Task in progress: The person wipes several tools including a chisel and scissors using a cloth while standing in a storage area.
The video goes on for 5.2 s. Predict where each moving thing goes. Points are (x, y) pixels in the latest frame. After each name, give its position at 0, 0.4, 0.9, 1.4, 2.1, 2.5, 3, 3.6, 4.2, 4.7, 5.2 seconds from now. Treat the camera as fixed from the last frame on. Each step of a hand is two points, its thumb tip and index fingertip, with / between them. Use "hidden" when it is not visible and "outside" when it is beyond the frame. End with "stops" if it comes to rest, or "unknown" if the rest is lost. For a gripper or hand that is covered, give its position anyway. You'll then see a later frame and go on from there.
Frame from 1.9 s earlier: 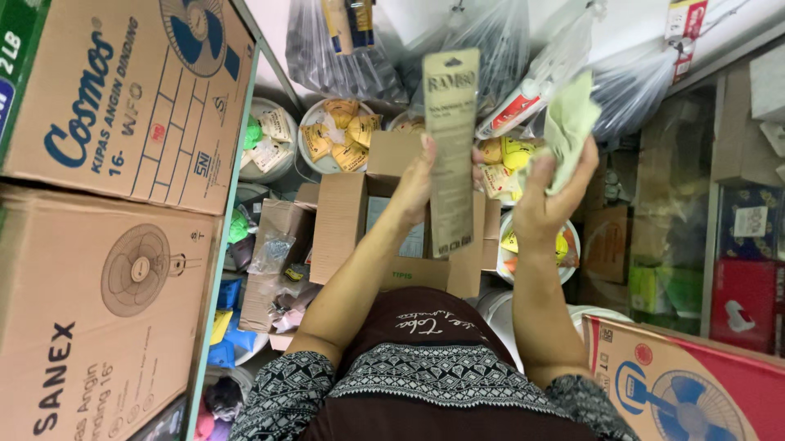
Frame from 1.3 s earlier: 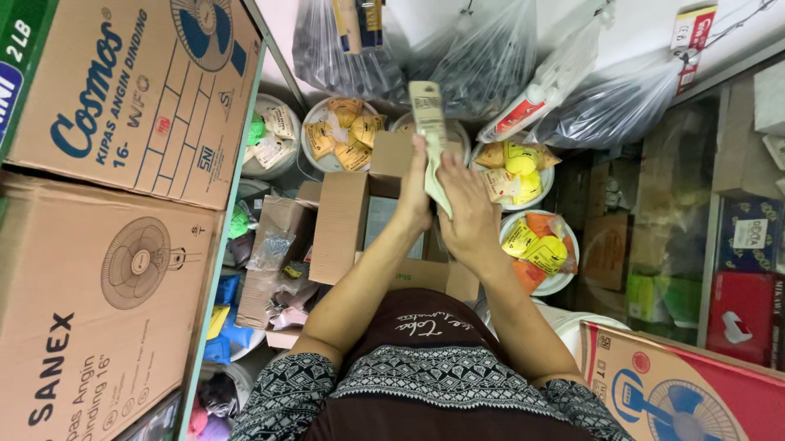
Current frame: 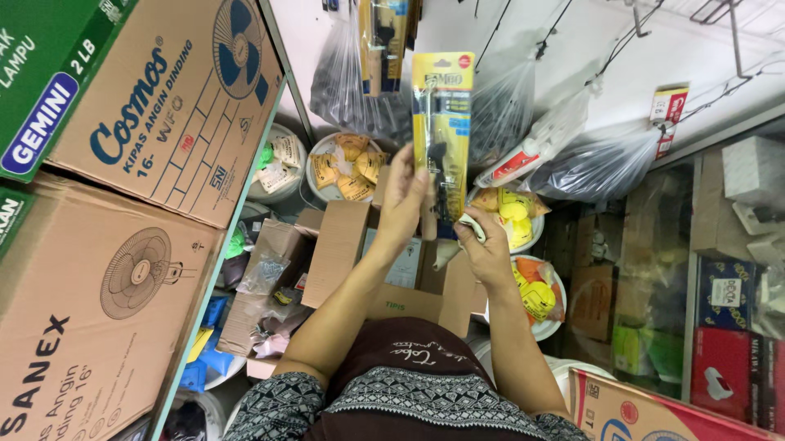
yellow Rambo soldering iron pack: (442, 143) (423, 101) (404, 45) (407, 33) (400, 9) (400, 9) hidden hidden hidden hidden hidden
pale green cloth: (460, 235) (445, 196) (428, 145) (427, 141) (429, 142) (438, 244) (448, 304) (440, 321) (431, 331) (406, 324) (326, 324)
large open cardboard box with a leaflet inside: (390, 257) (390, 257) (390, 257) (390, 257) (390, 257) (390, 257) (401, 253) (391, 265) (371, 270) (343, 281) (273, 287)
left hand: (426, 170)/(422, 145) (423, 142)/(415, 121) (405, 83)/(396, 64) (404, 74)/(393, 56) (421, 142)/(419, 126) (427, 234)/(423, 218) (418, 301)/(413, 293) (400, 335)/(386, 322) (343, 333)/(308, 304) (289, 325)/(282, 308) (209, 325)/(184, 305)
right hand: (457, 227)/(458, 212) (443, 181)/(441, 172) (424, 129)/(421, 123) (431, 118)/(430, 110) (429, 142)/(427, 130) (439, 225)/(441, 216) (437, 290)/(462, 273) (432, 299)/(442, 287) (427, 311)/(428, 295) (400, 311)/(400, 296) (324, 317)/(338, 300)

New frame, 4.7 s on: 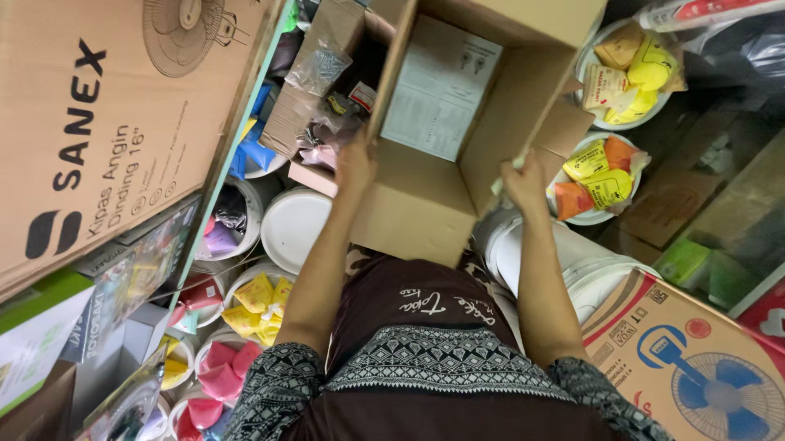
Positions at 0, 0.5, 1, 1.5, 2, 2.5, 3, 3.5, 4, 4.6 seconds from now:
pale green cloth: (505, 178) (412, 150) (419, 140) (436, 140) (521, 148) (528, 147) (509, 119) (501, 109) (501, 111) (504, 140)
large open cardboard box with a leaflet inside: (448, 104) (362, 88) (365, 92) (381, 79) (438, 30) stops
red and clear Panda packet with yellow tool: hidden (496, 112) (496, 112) (496, 112) (496, 112) (496, 112) (496, 112) (482, 106) (484, 105) (471, 131)
left hand: (372, 140)/(367, 118) (288, 117)/(260, 83) (333, 134)/(298, 93) (419, 146)/(401, 97) (523, 172)/(524, 129) (525, 137)/(517, 124) (510, 103)/(505, 91) (490, 86)/(494, 76) (498, 92)/(501, 86) (502, 142)/(497, 140)
right hand: (505, 161)/(510, 144) (412, 142)/(431, 125) (413, 122)/(431, 104) (441, 116)/(468, 101) (538, 132)/(542, 123) (538, 133)/(540, 135) (511, 114)/(520, 107) (502, 99)/(512, 102) (502, 107)/(507, 104) (499, 139)/(504, 132)

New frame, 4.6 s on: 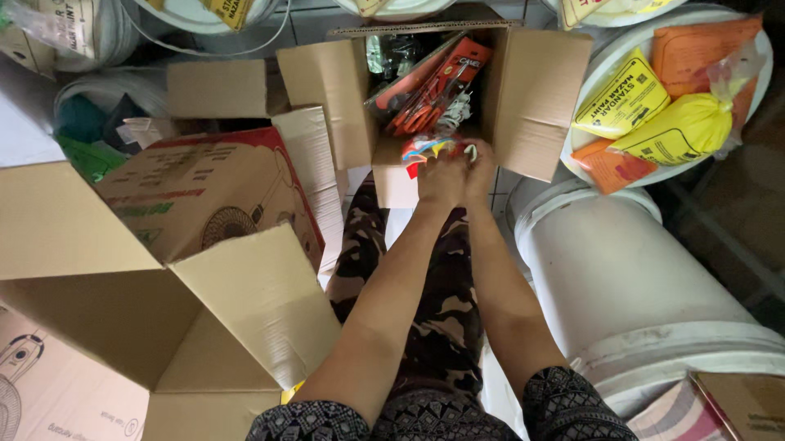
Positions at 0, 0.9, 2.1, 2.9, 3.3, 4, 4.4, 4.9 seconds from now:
pale green cloth: (470, 152) (548, 251) hidden hidden hidden hidden hidden hidden
red and clear Panda packet with yellow tool: (424, 153) (497, 215) hidden hidden hidden hidden hidden hidden
left hand: (462, 165)/(457, 159) (473, 244)/(486, 230) unknown
right hand: (461, 153)/(463, 142) (536, 237)/(540, 220) unknown

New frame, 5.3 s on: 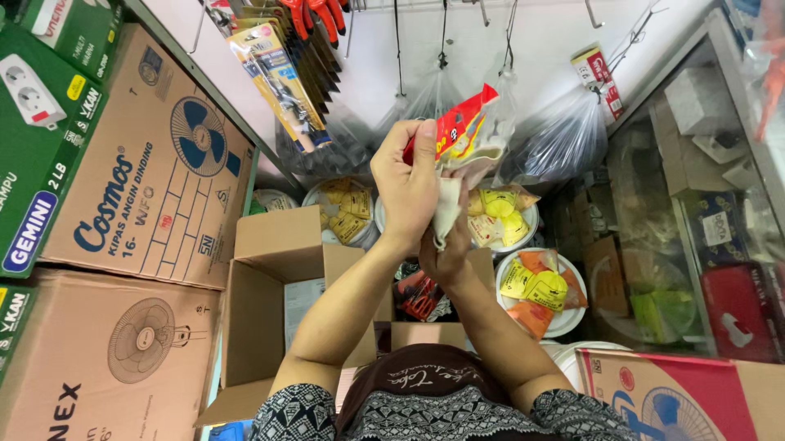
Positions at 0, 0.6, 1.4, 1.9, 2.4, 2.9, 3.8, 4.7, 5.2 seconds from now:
pale green cloth: (460, 186) (450, 165) (481, 171) (481, 213) (493, 189) (457, 203) (438, 137) (429, 199) (412, 186)
red and clear Panda packet with yellow tool: (456, 137) (443, 113) (418, 197) (436, 187) (459, 149) (415, 136) (415, 190) (404, 144) (458, 140)
left hand: (427, 126)/(435, 135) (400, 111)/(414, 126) (401, 131)/(407, 145) (409, 128)/(408, 140) (445, 176)/(420, 155) (405, 163)/(426, 166) (403, 180)/(422, 168) (364, 147)/(395, 149) (395, 165)/(423, 164)
right hand: (429, 218)/(445, 185) (420, 208)/(441, 169) (474, 168)/(477, 152) (457, 214)/(463, 184) (466, 190)/(493, 174) (444, 218)/(469, 191) (445, 179)/(443, 135) (401, 238)/(405, 201) (414, 221)/(414, 182)

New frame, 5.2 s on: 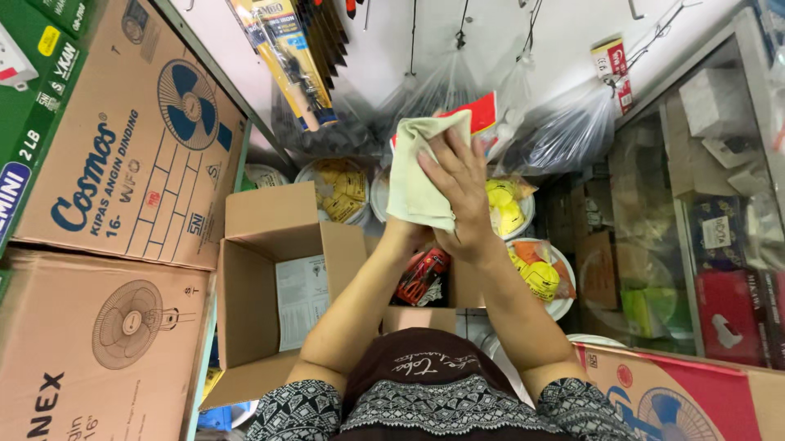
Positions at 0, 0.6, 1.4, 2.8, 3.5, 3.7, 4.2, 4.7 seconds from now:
pale green cloth: (424, 169) (449, 222) (484, 255) (506, 221) (595, 158) (626, 129) (672, 47) outside
red and clear Panda packet with yellow tool: (472, 125) (419, 148) (465, 180) (427, 199) (540, 162) (609, 114) (649, 36) outside
left hand: (405, 146)/(432, 148) (380, 142)/(415, 132) (366, 118)/(383, 120) (420, 144)/(425, 164) (573, 105)/(588, 58) (603, 94)/(614, 57) (602, 121)/(597, 80) (574, 126)/(572, 101)
right hand: (424, 206)/(427, 165) (429, 210)/(462, 180) (492, 217)/(487, 211) (503, 202)/(514, 179) (604, 127)/(600, 129) (650, 99)/(647, 102) (701, 13)/(698, 18) outside

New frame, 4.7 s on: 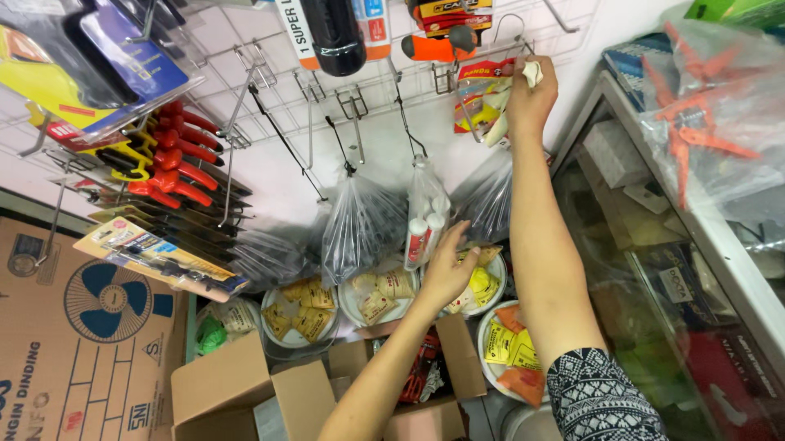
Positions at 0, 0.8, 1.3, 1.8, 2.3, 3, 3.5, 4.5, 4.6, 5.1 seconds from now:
pale green cloth: (518, 96) (510, 102) (462, 206) (415, 320) (434, 415) outside outside (448, 433) (454, 428) (457, 418)
red and clear Panda packet with yellow tool: (486, 97) (486, 106) (483, 125) (483, 125) hidden hidden hidden hidden hidden hidden
red Camel scissors pack: (421, 367) (421, 367) (421, 367) (421, 367) (421, 367) (421, 367) (421, 414) (429, 402) (434, 396) (419, 407)
left hand: (476, 251)/(467, 222) (465, 248)/(461, 226) (449, 244)/(437, 227) (394, 312)/(395, 299) (395, 401)/(399, 384) outside/(419, 440) outside/(410, 431) (430, 429)/(427, 432) (436, 427)/(433, 431) outside/(411, 438)
right hand: (521, 62)/(519, 66) (513, 76)/(513, 77) (487, 178)/(479, 174) (452, 296)/(399, 290) (452, 405)/(428, 390) outside outside/(434, 437) (447, 434)/(443, 430) (453, 431)/(449, 423) (452, 419)/(449, 401)

